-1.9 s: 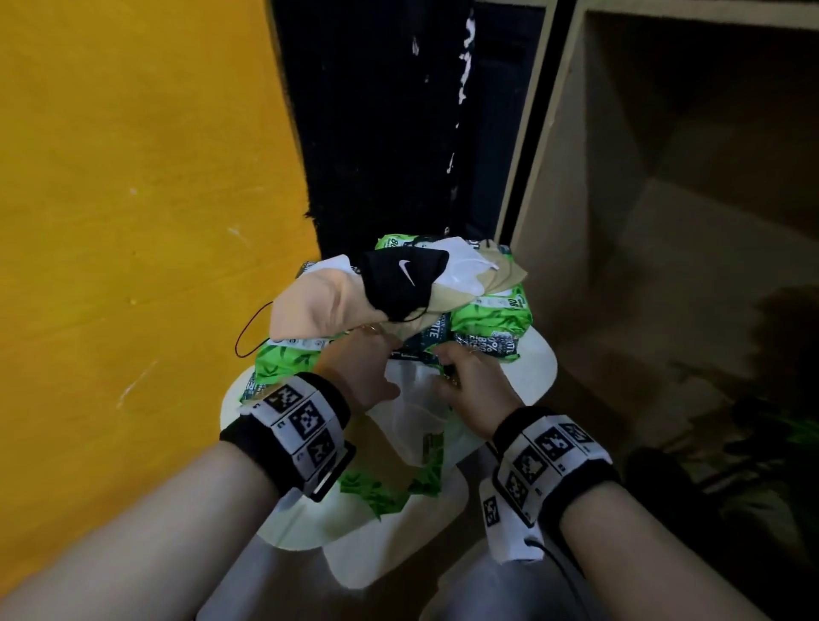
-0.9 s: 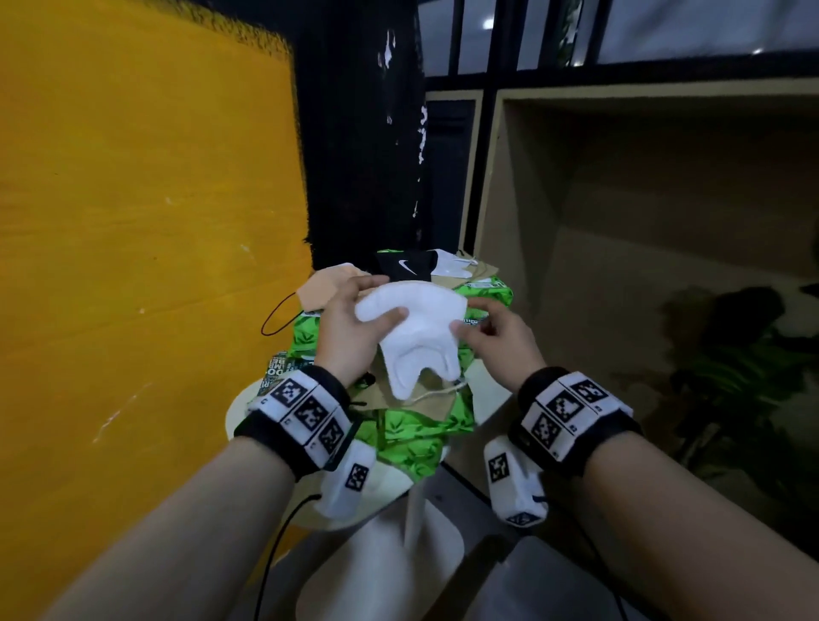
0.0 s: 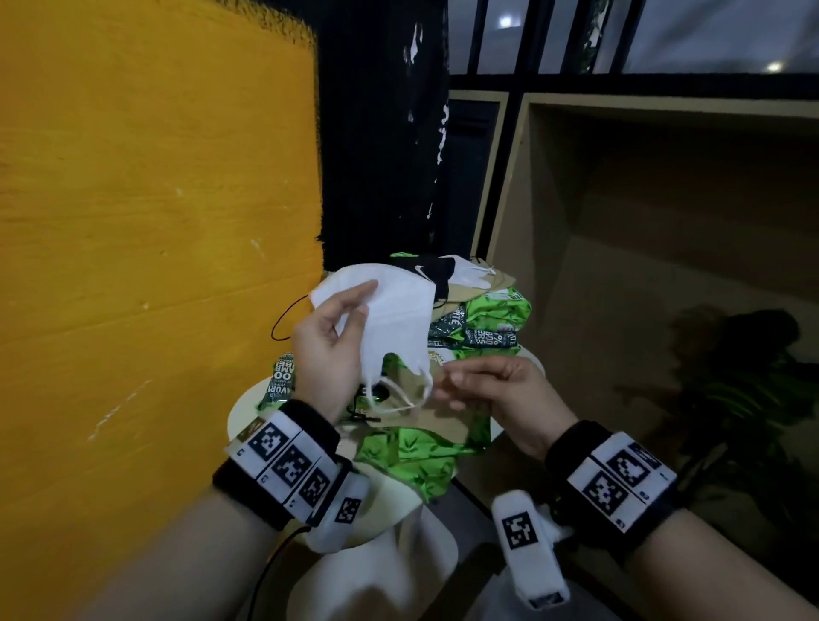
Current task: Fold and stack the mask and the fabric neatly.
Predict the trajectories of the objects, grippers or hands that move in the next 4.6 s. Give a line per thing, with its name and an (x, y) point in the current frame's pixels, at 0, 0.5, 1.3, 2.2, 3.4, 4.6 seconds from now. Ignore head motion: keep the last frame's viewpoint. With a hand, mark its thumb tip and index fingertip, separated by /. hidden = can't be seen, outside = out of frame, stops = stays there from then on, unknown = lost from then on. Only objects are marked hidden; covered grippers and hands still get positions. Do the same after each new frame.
white face mask (mask stack): (384, 318) (376, 361) (433, 402) (412, 338) (432, 338) (430, 352)
white face mask: (470, 273) (470, 273) (470, 273) (470, 271) (433, 257) hidden
beige face mask: (429, 412) (438, 407) (426, 337) (423, 286) (416, 277) (417, 289)
left hand: (363, 304)/(375, 278) (366, 351)/(367, 325) (410, 358)/(411, 338) (389, 318)/(382, 296) (390, 273)/(424, 286) (423, 321)/(404, 301)
right hand: (448, 382)/(442, 371) (416, 405)/(453, 400) (464, 333)/(455, 337) (473, 282)/(491, 290) (481, 263)/(455, 244) (440, 312)/(427, 296)

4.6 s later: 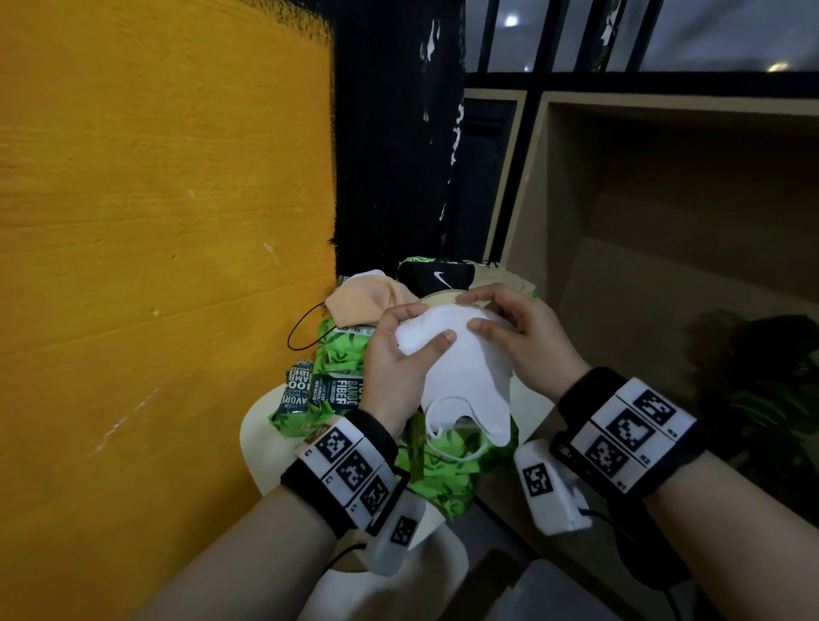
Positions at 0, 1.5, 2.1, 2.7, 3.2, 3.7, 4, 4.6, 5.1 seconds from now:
white face mask (mask stack): (458, 365) (468, 367) (462, 360) (468, 360) (475, 358) (474, 369) (468, 371) (464, 372) (454, 365)
black Nike mask: (436, 278) (436, 278) (436, 278) (436, 278) (477, 285) hidden hidden hidden hidden
beige face mask: (445, 298) (452, 315) hidden hidden hidden hidden hidden hidden hidden
beige face mask: (496, 278) (496, 278) (488, 285) (489, 277) (523, 257) (495, 306) (501, 336) (514, 399) (524, 378)
left hand: (450, 332)/(430, 311) (448, 336)/(444, 337) (445, 327)/(430, 299) (450, 329)/(451, 322) (456, 324)/(458, 315) (450, 335)/(452, 318) (444, 337)/(446, 320) (439, 337)/(444, 322) (425, 334)/(431, 328)
right hand: (468, 321)/(456, 306) (493, 322)/(484, 321) (496, 309)/(493, 288) (500, 289)/(489, 287) (558, 226)/(547, 222) (510, 308)/(506, 314) (510, 358)/(504, 359) (501, 375)/(502, 382) (507, 333)/(501, 338)

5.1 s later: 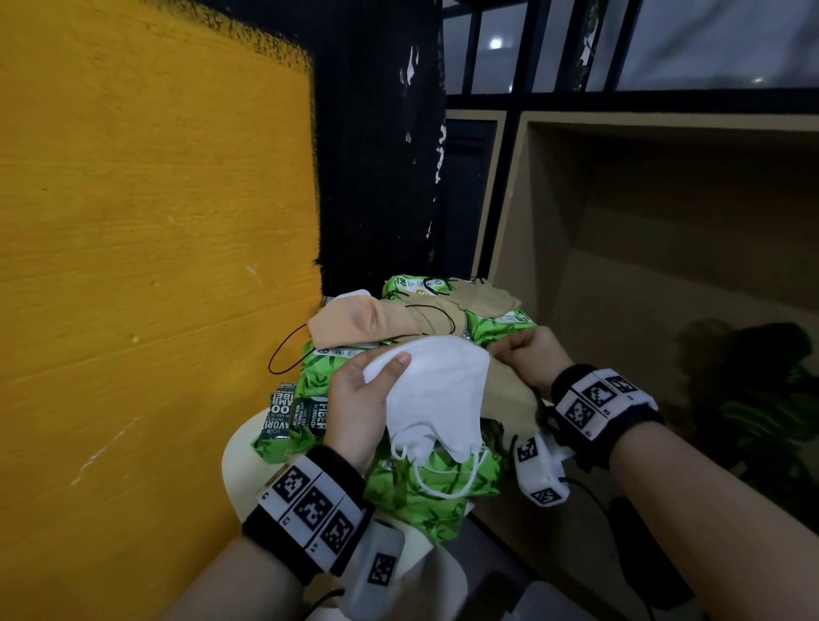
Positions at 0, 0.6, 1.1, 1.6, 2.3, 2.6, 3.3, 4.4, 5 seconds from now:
white face mask (mask stack): (435, 387) (477, 400) (401, 350) (417, 369) (427, 372) (433, 361) (435, 357) (482, 328) (436, 363)
black Nike mask: hidden (446, 289) (494, 312) (479, 417) (491, 431) stops
beige face mask: (508, 397) (453, 319) (388, 281) (409, 302) (410, 312) (407, 304) hidden hidden hidden
left hand: (405, 355)/(411, 348) (446, 348)/(461, 346) (359, 315)/(366, 309) (382, 329)/(389, 323) (399, 330)/(404, 329) (420, 324)/(360, 274) (426, 331)/(409, 310) (440, 412)/(431, 395) (416, 346)/(421, 331)
right hand: (491, 351)/(485, 356) (465, 278)/(457, 271) (490, 262)/(494, 246) (456, 360)/(445, 362) (449, 351)/(446, 340) (457, 332)/(458, 323) (454, 324)/(454, 298) (500, 289)/(501, 285) (480, 266)/(469, 273)

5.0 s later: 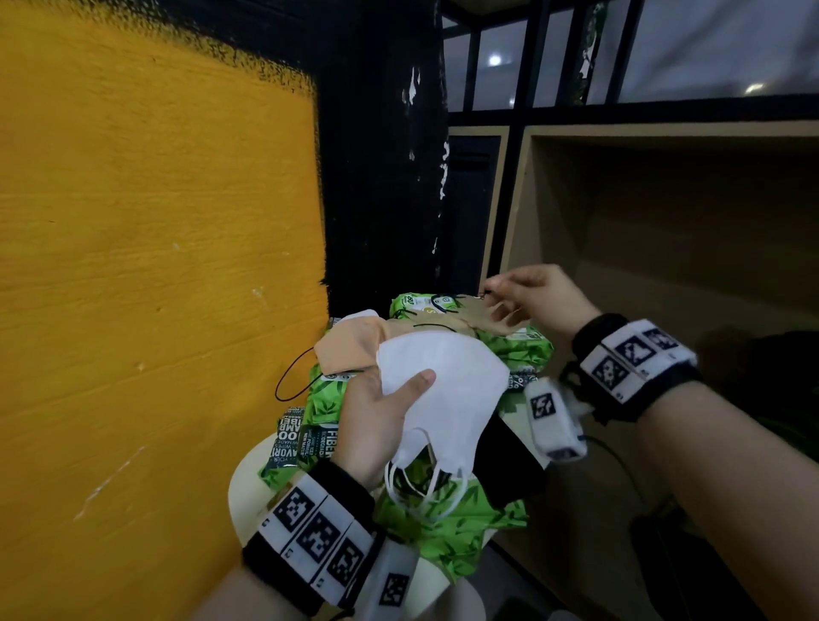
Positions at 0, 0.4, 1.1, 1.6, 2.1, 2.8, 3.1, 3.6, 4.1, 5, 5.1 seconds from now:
white face mask (mask stack): (448, 388) (447, 366) (467, 377) (505, 391) (470, 365) (446, 358) (445, 360) (446, 361) (483, 377) (413, 363) (414, 365)
beige face mask: (479, 314) (476, 308) (490, 288) (461, 331) (448, 314) hidden hidden hidden hidden hidden hidden
beige face mask: hidden hidden hidden hidden hidden (501, 314) (488, 309) (489, 315) (452, 316) hidden hidden
left hand: (426, 371)/(431, 355) (430, 349)/(437, 342) (449, 359)/(461, 354) (494, 370)/(493, 384) (462, 342)/(445, 339) (433, 336)/(416, 344) (429, 337)/(416, 343) (436, 339)/(426, 344) (470, 336)/(455, 315) (387, 346)/(387, 331) (388, 348)/(390, 334)
right hand: (489, 285)/(479, 292) (481, 330)/(486, 322) (537, 280)/(532, 280) (466, 335)/(447, 335) (485, 335)/(485, 321) (508, 308)/(500, 309) (501, 330)/(498, 311) (502, 317)/(499, 321) (470, 317)/(454, 327) (472, 342)/(450, 329) (466, 366)/(439, 343)

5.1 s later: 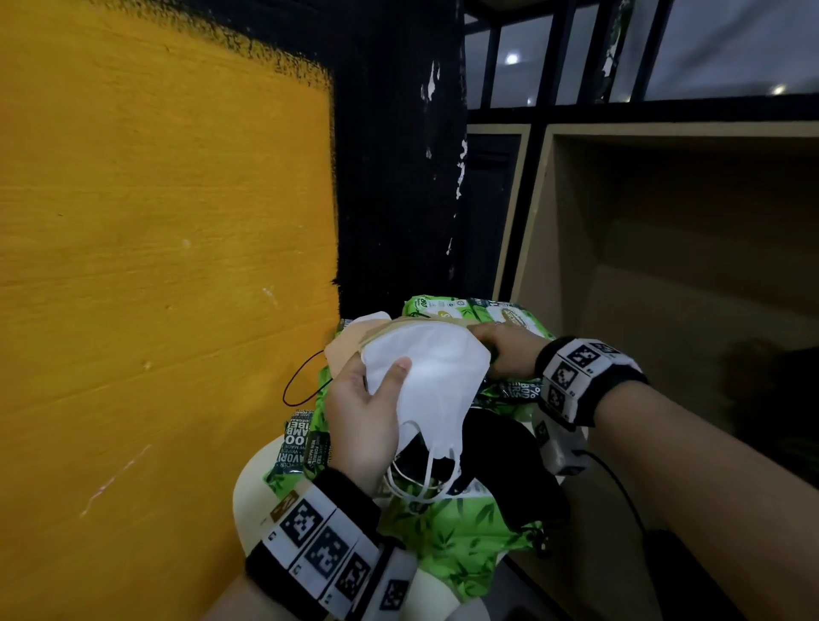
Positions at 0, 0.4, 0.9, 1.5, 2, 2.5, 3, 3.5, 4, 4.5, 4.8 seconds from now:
white face mask (mask stack): (429, 374) (446, 383) (463, 388) (489, 384) (427, 370) (427, 378) (432, 381) (437, 375) (447, 355) (414, 358) (407, 362)
beige face mask: hidden (470, 325) (534, 306) (458, 326) hidden hidden hidden hidden hidden hidden hidden
beige face mask: hidden hidden hidden hidden hidden hidden (491, 342) (512, 295) (449, 291) hidden hidden
left hand: (403, 355)/(405, 340) (415, 365)/(414, 345) (442, 361)/(434, 344) (466, 360)/(473, 341) (393, 351)/(357, 315) (398, 357)/(400, 337) (405, 360)/(407, 343) (406, 354)/(399, 332) (410, 337)/(418, 318) (372, 345)/(375, 327) (364, 349)/(330, 319)
right hand: (482, 374)/(453, 349) (486, 338)/(463, 335) (567, 287)/(544, 259) (479, 324)/(464, 321) (503, 341)/(474, 352) (474, 343)/(470, 327) (489, 312)/(482, 319) (537, 257)/(535, 253) (491, 305)/(485, 311) (484, 299)/(471, 314) (485, 333)/(473, 329)

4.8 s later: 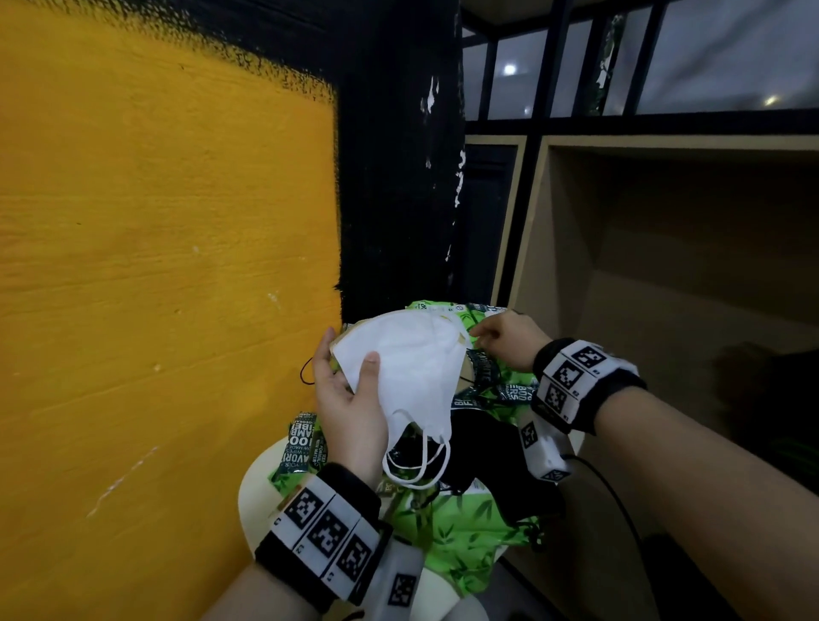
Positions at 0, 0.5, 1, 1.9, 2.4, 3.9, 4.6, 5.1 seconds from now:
white face mask (mask stack): (408, 364) (405, 363) (404, 367) (402, 367) (404, 368) (406, 365) (390, 358) (394, 354)
peach fabric mask: hidden hidden hidden hidden hidden (467, 393) (437, 303) (492, 269)
left hand: (367, 351)/(335, 322) (370, 353)/(333, 322) (368, 356)/(332, 323) (366, 356)/(330, 323) (368, 357)/(332, 324) (371, 353)/(334, 322) (351, 345)/(294, 305) (355, 343)/(328, 305)
right hand: (482, 337)/(472, 333) (459, 357)/(471, 361) (471, 341)/(459, 357) (469, 349)/(468, 355) (459, 353)/(462, 357) (445, 371)/(465, 352) (453, 277)/(462, 286) (520, 262)/(511, 226)

